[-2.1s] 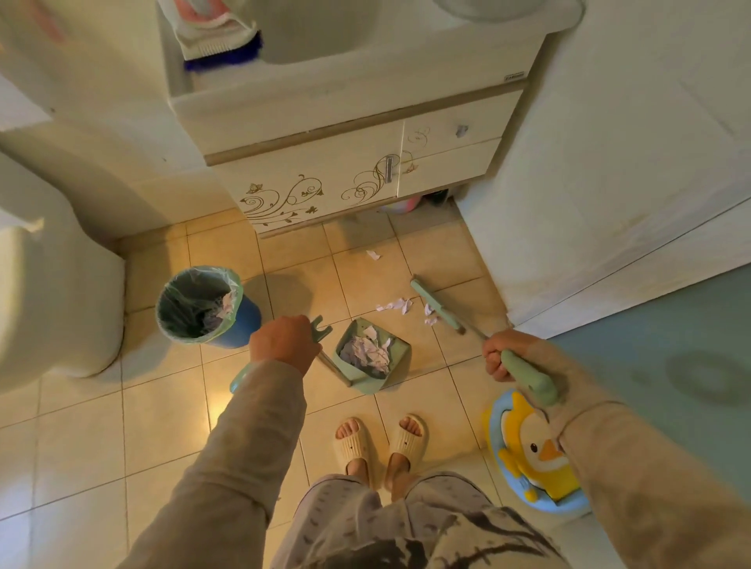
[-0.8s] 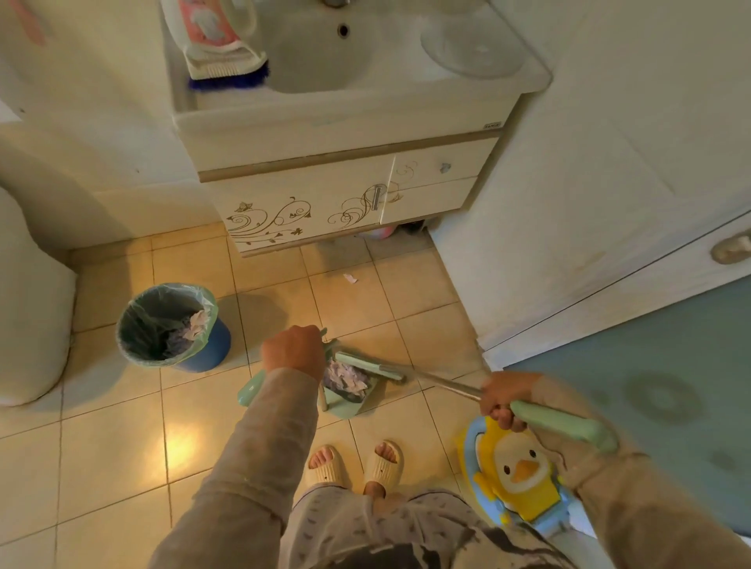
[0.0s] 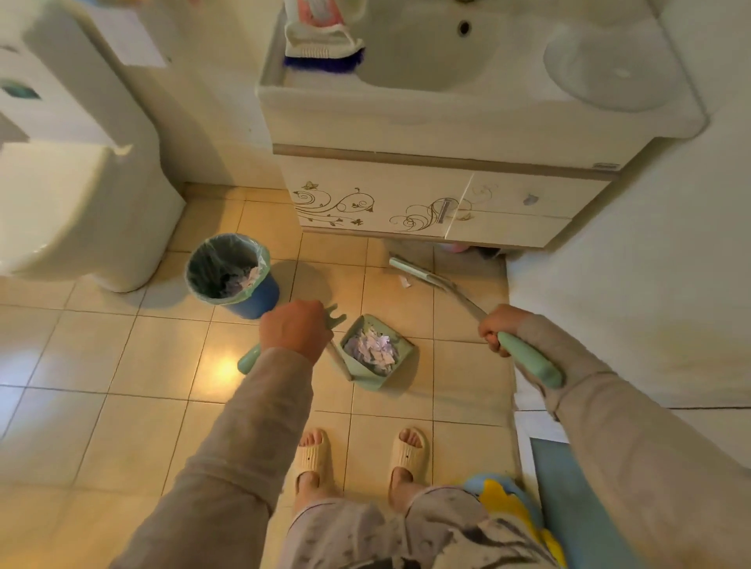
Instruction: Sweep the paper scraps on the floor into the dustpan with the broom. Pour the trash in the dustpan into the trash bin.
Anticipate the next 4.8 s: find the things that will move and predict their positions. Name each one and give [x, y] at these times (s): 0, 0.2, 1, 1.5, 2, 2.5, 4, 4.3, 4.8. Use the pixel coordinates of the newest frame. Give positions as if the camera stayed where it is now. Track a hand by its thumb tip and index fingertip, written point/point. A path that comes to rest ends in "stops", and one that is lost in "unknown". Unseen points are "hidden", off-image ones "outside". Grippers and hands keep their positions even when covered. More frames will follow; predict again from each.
green broom with metal shaft: [466, 303] [469, 279] [482, 317] [447, 355] [451, 383] [458, 388] [356, 431] [366, 430] [371, 423]
green long-handled dustpan: [370, 354] [385, 335] [387, 333] [382, 334] [363, 340] [350, 371] [44, 385] [91, 360] [141, 330]
pile of white paper scraps: [372, 350] [372, 350] [372, 350] [372, 350] [372, 350] [354, 351] [102, 301] [159, 291] [206, 286]
left hand: [326, 323]/[313, 318] [343, 304]/[332, 298] [353, 295]/[345, 291] [353, 290]/[347, 285] [336, 323]/[314, 334] [262, 470]/[253, 467] outside [62, 489]/[48, 479] [119, 473]/[142, 424]
right hand: [486, 335]/[488, 337] [488, 305]/[491, 307] [522, 347]/[515, 343] [463, 401]/[460, 388] [479, 454]/[480, 443] [486, 448]/[493, 441] [384, 464]/[383, 461] [407, 462]/[402, 471] [413, 456]/[408, 462]

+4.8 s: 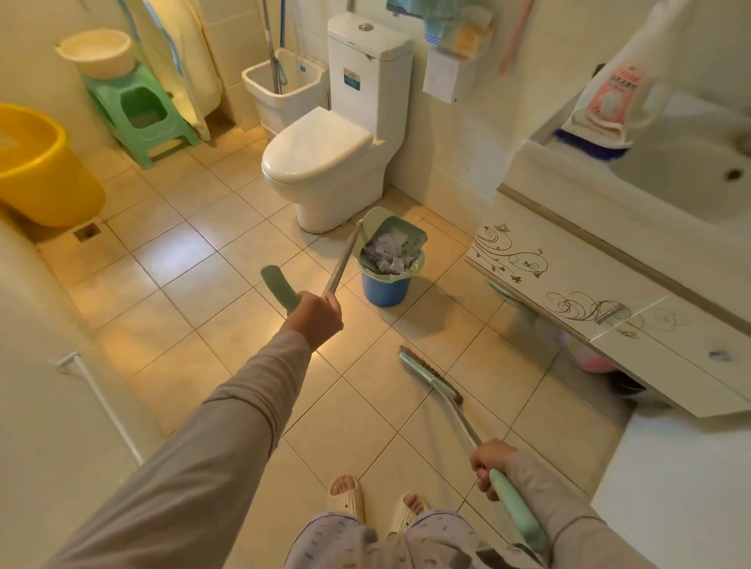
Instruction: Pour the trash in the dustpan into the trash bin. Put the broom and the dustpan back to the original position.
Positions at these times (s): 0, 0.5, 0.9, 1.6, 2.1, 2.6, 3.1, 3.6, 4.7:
green broom with metal shaft: [462, 420] [460, 418] [453, 420] [432, 406] [431, 406] [419, 401] [387, 377] [400, 332] [260, 237]
green long-handled dustpan: [383, 238] [379, 229] [379, 237] [374, 239] [374, 208] [304, 233] [271, 371] [287, 352] [156, 262]
pile of white paper scraps: [388, 250] [384, 251] [388, 269] stops
left hand: [313, 311]/[340, 294] [312, 281]/[327, 254] [302, 305]/[330, 288] [293, 297]/[322, 282] [271, 261]/[302, 238] [243, 312]/[233, 315] [225, 384]/[214, 382] [232, 376]/[224, 380] [111, 311]/[101, 322]
right hand: [482, 471]/[475, 472] [484, 474]/[478, 470] [476, 473]/[467, 475] [447, 445]/[441, 449] [447, 444]/[441, 446] [429, 439]/[425, 441] [391, 402]/[391, 405] [407, 337]/[405, 335] [274, 246]/[271, 233]

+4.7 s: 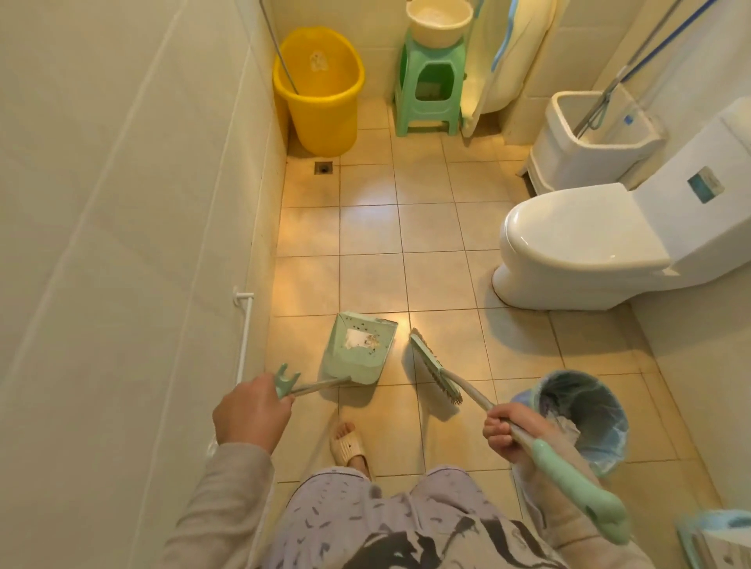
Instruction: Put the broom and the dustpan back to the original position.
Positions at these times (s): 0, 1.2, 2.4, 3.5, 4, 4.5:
green broom with metal shaft: [479, 399] [437, 143] [483, 84] [581, 40] [637, 44] [694, 46]
green long-handled dustpan: [358, 351] [354, 116] [455, 44] [565, 31] [604, 50] [645, 53]
left hand: [288, 387]/[274, 390] [303, 131]/[294, 134] [438, 23]/[436, 23] [606, 14]/[607, 21] [662, 29]/[655, 39] [698, 39]/[699, 49]
right hand: [487, 419]/[498, 416] [439, 156]/[445, 143] [480, 93]/[485, 82] [600, 41]/[597, 31] [661, 48]/[657, 33] [719, 48]/[715, 32]

